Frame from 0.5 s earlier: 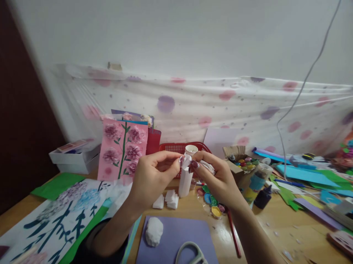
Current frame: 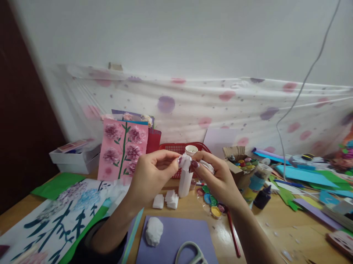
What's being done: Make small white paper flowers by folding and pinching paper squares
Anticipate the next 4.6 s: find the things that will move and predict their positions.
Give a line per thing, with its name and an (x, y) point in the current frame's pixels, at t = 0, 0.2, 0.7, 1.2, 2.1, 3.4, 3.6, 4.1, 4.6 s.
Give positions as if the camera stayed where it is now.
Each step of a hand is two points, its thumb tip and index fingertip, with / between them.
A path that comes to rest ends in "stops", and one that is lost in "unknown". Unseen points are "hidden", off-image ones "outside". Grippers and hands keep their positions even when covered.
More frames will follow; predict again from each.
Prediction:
bunch of white tissue squares: (207, 166) (208, 164) (212, 158) (208, 164) (207, 166) (201, 175) (197, 175) (191, 176) (193, 183)
thin white tissue squares: (185, 161) (184, 160) (162, 143) (187, 158) (187, 161) (144, 171) (125, 195) hidden hidden
left hand: (179, 160)/(182, 158) (175, 157)/(173, 153) (157, 149)/(170, 144) (182, 163)/(193, 162) (180, 160)/(185, 162) (141, 170)/(143, 171) (123, 190)/(122, 194) (139, 175)/(142, 167) (183, 171)/(184, 175)
right hand: (192, 161)/(191, 169) (196, 160)/(194, 168) (200, 155)/(199, 160) (194, 162)/(191, 166) (193, 164)/(193, 167) (188, 163)/(185, 159) (187, 165)/(182, 160) (182, 162)/(179, 160) (183, 164)/(181, 159)

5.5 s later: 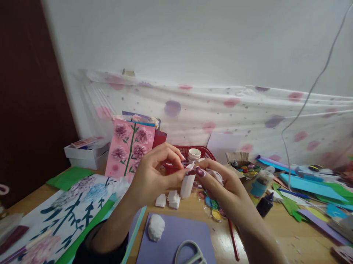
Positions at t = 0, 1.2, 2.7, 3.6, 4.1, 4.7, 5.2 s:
thin white tissue squares: (191, 168) (191, 165) (191, 161) (193, 159) (191, 159) (193, 164) (188, 162)
left hand: (189, 169)/(180, 172) (184, 167)/(189, 154) (180, 163)/(182, 150) (184, 168)/(197, 164) (186, 168)/(194, 164) (193, 178)/(200, 170) (191, 171)/(186, 172)
right hand: (196, 169)/(193, 178) (191, 172)/(190, 172) (200, 168)/(197, 174) (198, 165)/(194, 170) (198, 167)/(195, 171) (205, 159)/(201, 168) (197, 166)/(199, 174)

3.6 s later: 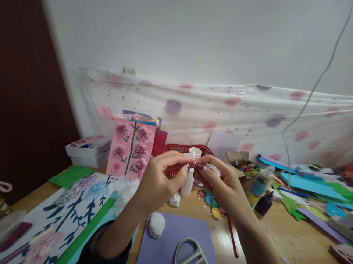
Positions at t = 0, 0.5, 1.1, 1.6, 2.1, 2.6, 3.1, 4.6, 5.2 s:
bunch of white tissue squares: (213, 169) (214, 171) (218, 181) (215, 172) (216, 176) (218, 179) (219, 181) (222, 182) (222, 183)
thin white tissue squares: (193, 158) (192, 158) (193, 163) (189, 161) (192, 169) (191, 177) (190, 171) (193, 163) (194, 163)
left hand: (185, 167)/(198, 163) (187, 167)/(194, 163) (193, 177)/(201, 169) (191, 170)/(187, 171) (192, 178)/(193, 178) (194, 171)/(195, 180) (194, 177)/(184, 183) (185, 172)/(196, 169) (184, 171)/(194, 169)
right hand: (198, 164)/(195, 169) (198, 166)/(195, 170) (206, 158)/(201, 167) (198, 165)/(200, 173) (195, 173)/(198, 179) (200, 179)/(199, 184) (196, 177)/(199, 186) (203, 175)/(196, 179) (201, 176)/(195, 182)

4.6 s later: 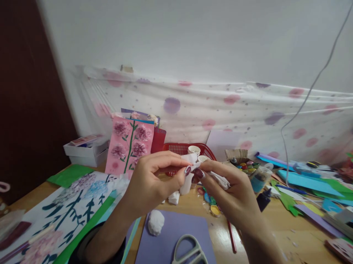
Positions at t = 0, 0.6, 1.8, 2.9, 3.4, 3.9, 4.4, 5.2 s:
bunch of white tissue squares: (220, 180) (220, 180) (218, 171) (222, 175) (222, 176) (220, 176) (219, 174) (205, 171)
thin white tissue squares: (191, 161) (191, 161) (176, 150) (194, 160) (195, 163) (193, 162) (193, 161) (175, 155)
left hand: (183, 169)/(194, 167) (182, 169)/(192, 167) (170, 156)/(177, 148) (190, 169)/(202, 165) (187, 168)/(197, 167) (187, 166)/(196, 165) (187, 169)/(193, 166) (172, 156)/(175, 152)
right hand: (200, 173)/(194, 177) (199, 173)/(193, 179) (199, 164)/(196, 174) (198, 167)/(194, 172) (199, 169)/(196, 177) (198, 171)/(194, 174) (197, 168)/(195, 173) (186, 167)/(182, 169)

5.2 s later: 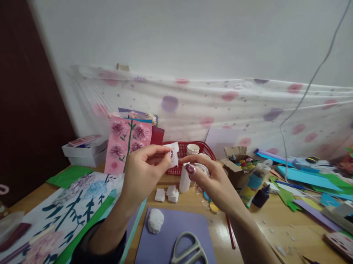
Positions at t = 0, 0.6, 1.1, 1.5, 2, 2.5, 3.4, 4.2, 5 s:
bunch of white tissue squares: (202, 169) (198, 169) (194, 171) (189, 170) (192, 172) (194, 167) (202, 166) (194, 157) (200, 159)
thin white tissue squares: (173, 154) (163, 144) (163, 163) (127, 190) hidden hidden hidden hidden hidden
thin white tissue squares: hidden hidden hidden hidden hidden hidden (188, 155) (182, 151) (188, 147)
left hand: (170, 154)/(172, 150) (161, 145)/(155, 133) (162, 158)/(157, 149) (123, 183)/(120, 179) (188, 169)/(190, 167) (182, 162)/(186, 163) (184, 163)/(179, 149) (185, 155)/(177, 146) (182, 148)/(189, 147)
right hand: (183, 166)/(180, 168) (182, 167)/(181, 176) (181, 174)/(175, 173) (176, 170)/(175, 169) (187, 152)/(181, 151) (189, 158)/(187, 147) (192, 156)/(192, 173) (184, 150)/(186, 167) (192, 150)/(189, 163)

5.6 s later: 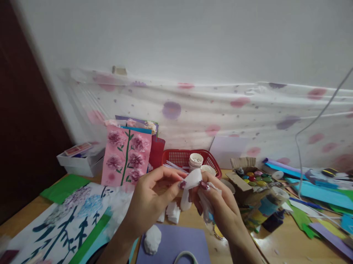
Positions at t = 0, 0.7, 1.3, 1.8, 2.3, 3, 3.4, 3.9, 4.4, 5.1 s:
bunch of white tissue squares: (209, 202) (214, 187) (216, 196) (228, 197) (211, 199) (215, 204) (221, 212) (220, 212) (218, 202) (211, 223)
thin white tissue squares: (192, 179) (171, 165) (173, 170) (177, 172) (187, 176) (184, 185) (184, 194) (186, 196) (178, 179) (129, 206)
left hand: (181, 181)/(182, 183) (156, 168)/(167, 165) (175, 175)/(167, 161) (173, 175)/(172, 163) (182, 181)/(186, 176) (186, 194)/(178, 197) (188, 205)/(176, 207) (188, 208)/(178, 210) (170, 175)/(169, 173) (132, 200)/(133, 199)
right hand: (200, 181)/(196, 198) (199, 177)/(200, 193) (199, 187)/(198, 206) (215, 185)/(220, 206) (189, 188)/(187, 190) (190, 193)/(193, 201) (192, 203)/(195, 215) (192, 197)/(195, 212) (192, 193)/(196, 202) (203, 228)/(203, 228)

